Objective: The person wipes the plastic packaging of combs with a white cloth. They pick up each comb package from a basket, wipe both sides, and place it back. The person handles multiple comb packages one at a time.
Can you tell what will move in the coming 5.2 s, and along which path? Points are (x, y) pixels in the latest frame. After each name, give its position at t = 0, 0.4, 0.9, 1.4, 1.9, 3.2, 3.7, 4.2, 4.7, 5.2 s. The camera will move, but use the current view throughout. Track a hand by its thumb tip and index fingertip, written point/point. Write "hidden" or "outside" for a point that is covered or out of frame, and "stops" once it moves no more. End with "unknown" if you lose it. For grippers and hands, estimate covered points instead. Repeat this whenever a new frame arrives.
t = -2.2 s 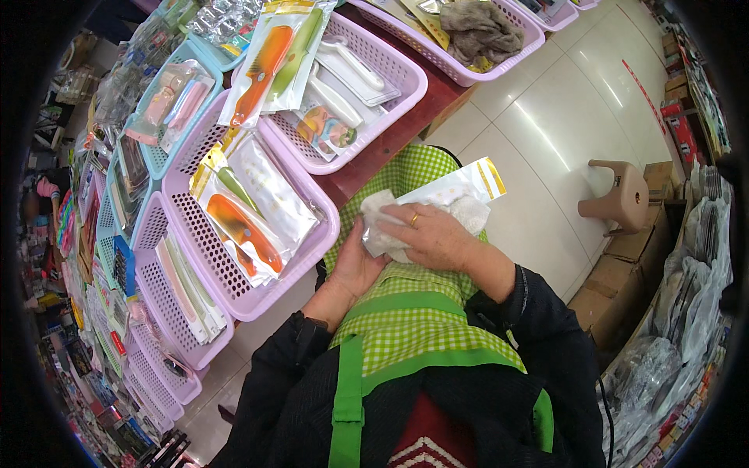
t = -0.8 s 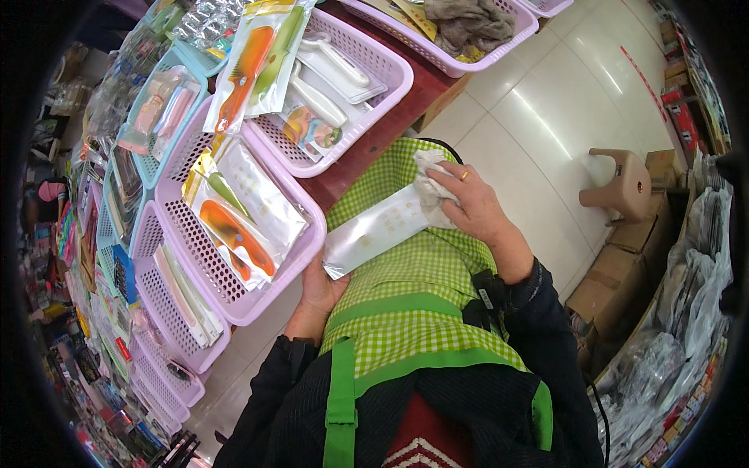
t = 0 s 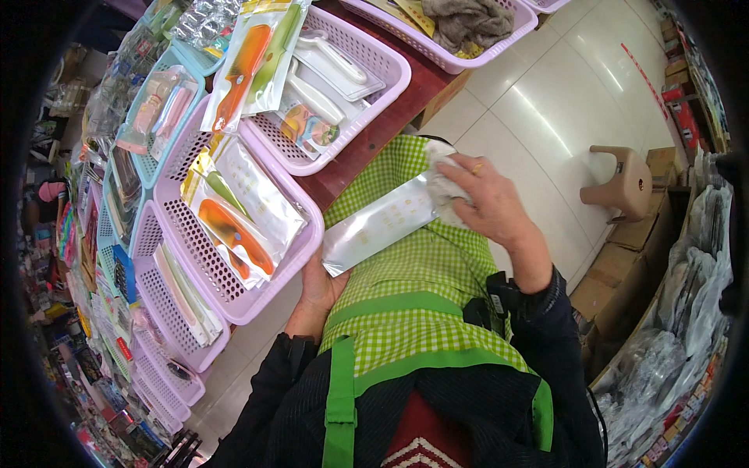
packaged orange comb: (389, 219) (394, 216) (390, 221) (400, 215) (399, 223) (392, 224) (421, 197) (440, 190) (449, 159) (389, 184)
white cloth: (444, 183) (456, 179) (430, 170) (482, 162) (501, 181) (453, 179) (394, 213) (420, 239) (422, 237) (502, 191)
left hand: (313, 233)/(335, 226) (314, 234)/(339, 226) (315, 232)/(340, 225) (340, 243)/(347, 227) (352, 263)/(357, 242) (318, 250)/(338, 230) (347, 223)/(378, 222) (399, 204)/(397, 201) (441, 176)/(431, 170) (402, 187)/(394, 169)
right hand: (462, 201)/(444, 171) (468, 198)/(452, 183) (445, 203)/(425, 185) (488, 190)/(476, 162) (510, 202)/(498, 173) (463, 200)/(450, 168) (409, 243)/(384, 215) (414, 257)/(391, 239) (427, 249)/(408, 230) (505, 208)/(505, 166)

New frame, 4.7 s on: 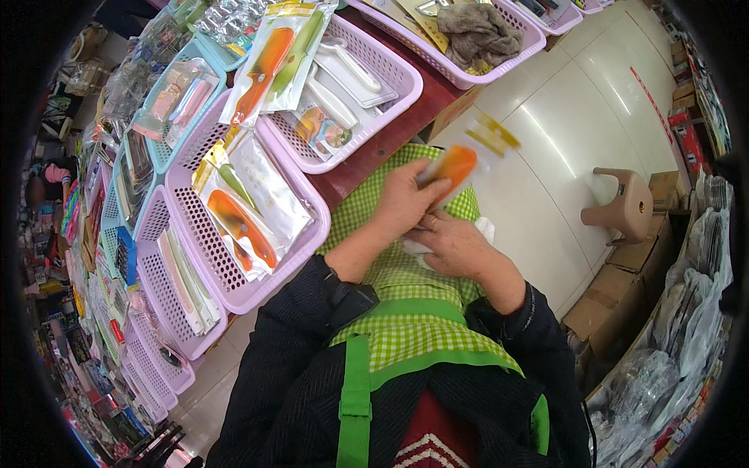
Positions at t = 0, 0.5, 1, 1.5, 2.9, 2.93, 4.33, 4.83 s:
packaged orange comb: (454, 170) (396, 189) (379, 197) (392, 202) (395, 207) (395, 208) (421, 239) (411, 236)
white cloth: (424, 243) (503, 203) (437, 203) (487, 225) (469, 197) (454, 197) (449, 224) (448, 233)
left hand: (446, 186)/(437, 179) (408, 193)/(401, 176) (385, 204)/(380, 184) (369, 199)/(374, 186) (362, 205)/(368, 193) (363, 204)/(368, 193) (390, 278)/(407, 272) (378, 281)/(380, 245)
right hand: (428, 256)/(410, 236) (505, 219)/(507, 179) (443, 225)/(434, 186) (489, 224)/(487, 199) (478, 213)/(480, 180) (462, 220)/(461, 186) (458, 257)/(447, 227) (457, 258)/(443, 230)

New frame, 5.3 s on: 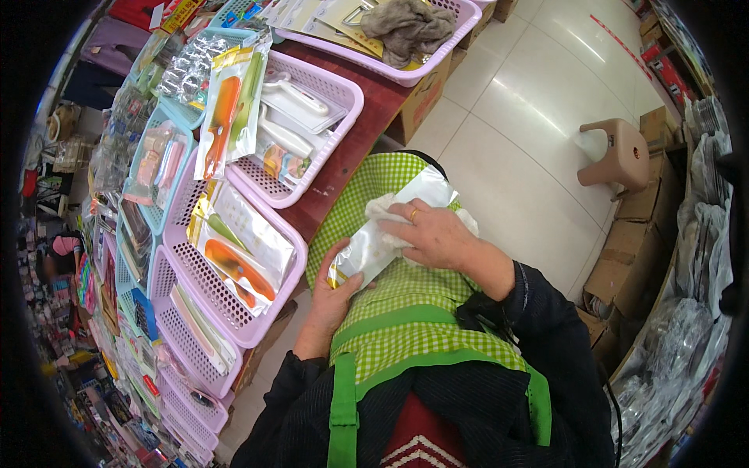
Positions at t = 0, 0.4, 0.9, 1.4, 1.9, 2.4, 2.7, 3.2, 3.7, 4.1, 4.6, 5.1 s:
packaged orange comb: (380, 236) (388, 230) (392, 225) (376, 239) (386, 231) (400, 211) (384, 233) (390, 228) (411, 208) (397, 226) (393, 230) (410, 219)
white cloth: (396, 221) (433, 191) (475, 215) (386, 224) (441, 187) (366, 253) (417, 196) (422, 214) (381, 234) (412, 214) (439, 206) (461, 210)
left hand: (361, 277)/(348, 241) (364, 272)/(348, 239) (361, 272)/(346, 240) (360, 273)/(345, 241) (362, 271)/(349, 238) (366, 268)/(356, 241) (366, 266)/(361, 240) (369, 255)/(369, 235) (376, 247)/(387, 241) (387, 245)/(394, 248) (388, 248)/(397, 251) (384, 264)/(381, 218)
right hand: (404, 250)/(384, 223) (437, 196)/(427, 168) (482, 205)/(476, 181) (404, 252)/(375, 229) (446, 197)/(437, 162) (387, 268)/(353, 244) (426, 207)/(405, 175) (438, 237)/(411, 205) (414, 259)/(366, 231) (435, 239)/(392, 202) (446, 222)/(421, 186) (438, 219)/(432, 190)

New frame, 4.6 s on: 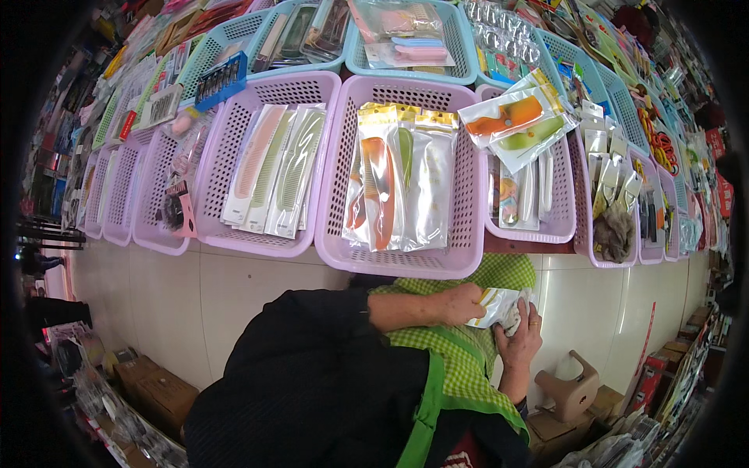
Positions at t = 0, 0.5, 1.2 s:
packaged orange comb: (496, 308) (521, 319) (555, 301)
white cloth: (513, 318) (532, 339) (521, 348)
left hand: (485, 314)/(479, 318) (509, 335)/(522, 307) (491, 335)/(493, 327)
right hand: (500, 327)/(522, 300) (516, 328)/(534, 314) (537, 331)/(540, 314)

